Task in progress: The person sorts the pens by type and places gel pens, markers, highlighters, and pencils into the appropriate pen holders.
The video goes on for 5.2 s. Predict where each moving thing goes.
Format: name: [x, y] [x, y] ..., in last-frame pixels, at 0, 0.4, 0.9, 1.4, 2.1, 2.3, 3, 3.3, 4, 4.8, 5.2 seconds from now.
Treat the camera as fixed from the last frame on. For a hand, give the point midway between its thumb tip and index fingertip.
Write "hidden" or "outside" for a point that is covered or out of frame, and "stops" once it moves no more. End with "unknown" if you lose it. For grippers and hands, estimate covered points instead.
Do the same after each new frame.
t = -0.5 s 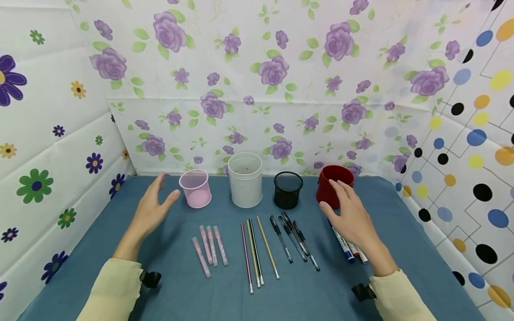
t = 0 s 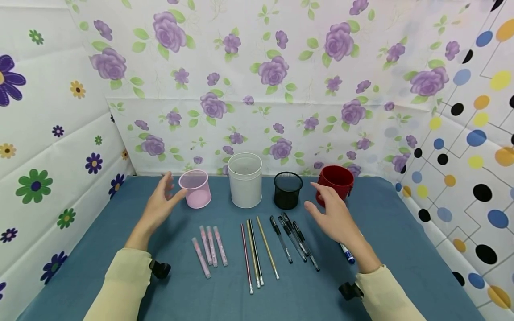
left hand: [178, 179] [182, 181] [186, 183] stops
right hand: [304, 193] [290, 196] [282, 196] [272, 199] [243, 212] [231, 220] [204, 242] [199, 249] [200, 251] [201, 258] [208, 253]

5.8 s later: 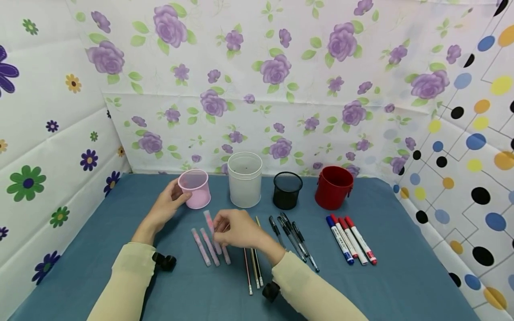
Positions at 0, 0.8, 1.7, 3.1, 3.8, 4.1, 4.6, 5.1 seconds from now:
pink highlighter: [213, 232] [221, 180] [203, 169] [197, 186] stops
right hand: [213, 232] [220, 180] [203, 164] [199, 173] [199, 183] [202, 195] [199, 223] [200, 239]

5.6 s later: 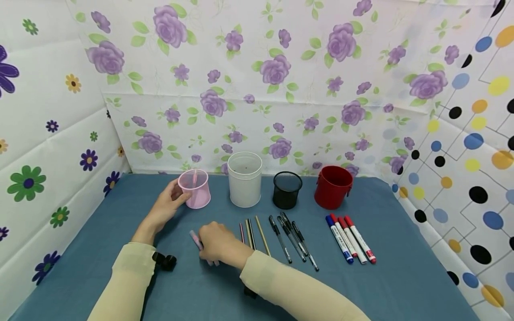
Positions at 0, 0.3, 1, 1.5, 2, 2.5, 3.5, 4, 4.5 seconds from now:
pink highlighter: [200, 246] [199, 247] [201, 242] [210, 224] [216, 187] [212, 168] [198, 169] [198, 181] [195, 188]
right hand: [202, 249] [202, 251] [202, 242] [210, 224] [213, 187] [210, 169] [198, 168] [198, 173] [198, 173]

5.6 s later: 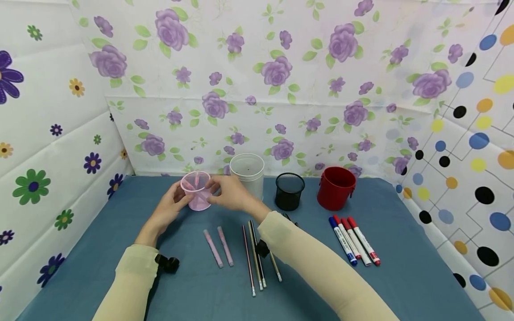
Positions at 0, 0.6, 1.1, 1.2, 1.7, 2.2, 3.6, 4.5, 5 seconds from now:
pink highlighter: [213, 248] [213, 248] [213, 248] [213, 248] [213, 248] [211, 249] [214, 214] [212, 174] [205, 169]
right hand: [205, 193] [207, 214] [208, 231] [208, 233] [211, 245] [210, 250] [210, 210] [210, 173] [203, 166]

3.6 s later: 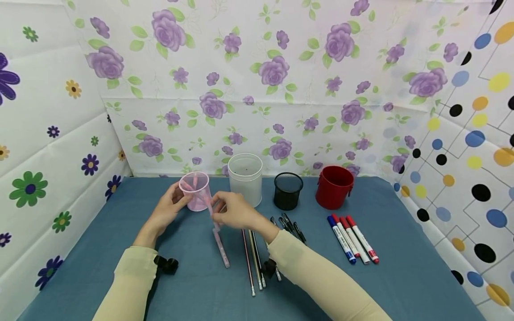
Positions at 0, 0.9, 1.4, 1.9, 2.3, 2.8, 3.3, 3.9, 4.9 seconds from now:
pink highlighter: [213, 214] [211, 174] [203, 169] [200, 174] [200, 183] [199, 187] stops
right hand: [209, 211] [208, 173] [201, 167] [198, 170] [199, 172] [200, 175] [199, 179] [208, 186] [214, 228]

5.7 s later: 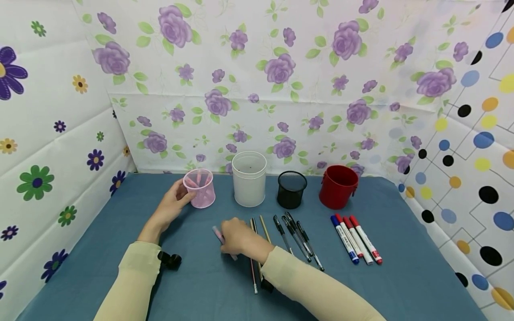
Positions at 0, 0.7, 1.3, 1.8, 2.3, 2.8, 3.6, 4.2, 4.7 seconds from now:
pink highlighter: [224, 243] [222, 228] [220, 194] [213, 168] [202, 162] [202, 168] [202, 183] stops
left hand: [192, 184] [191, 184] [192, 184] [192, 183] [192, 183] [192, 184] [192, 183] [189, 181] [180, 173]
right hand: [222, 243] [219, 226] [217, 194] [211, 167] [202, 160] [201, 165] [205, 168] [233, 176] [260, 182]

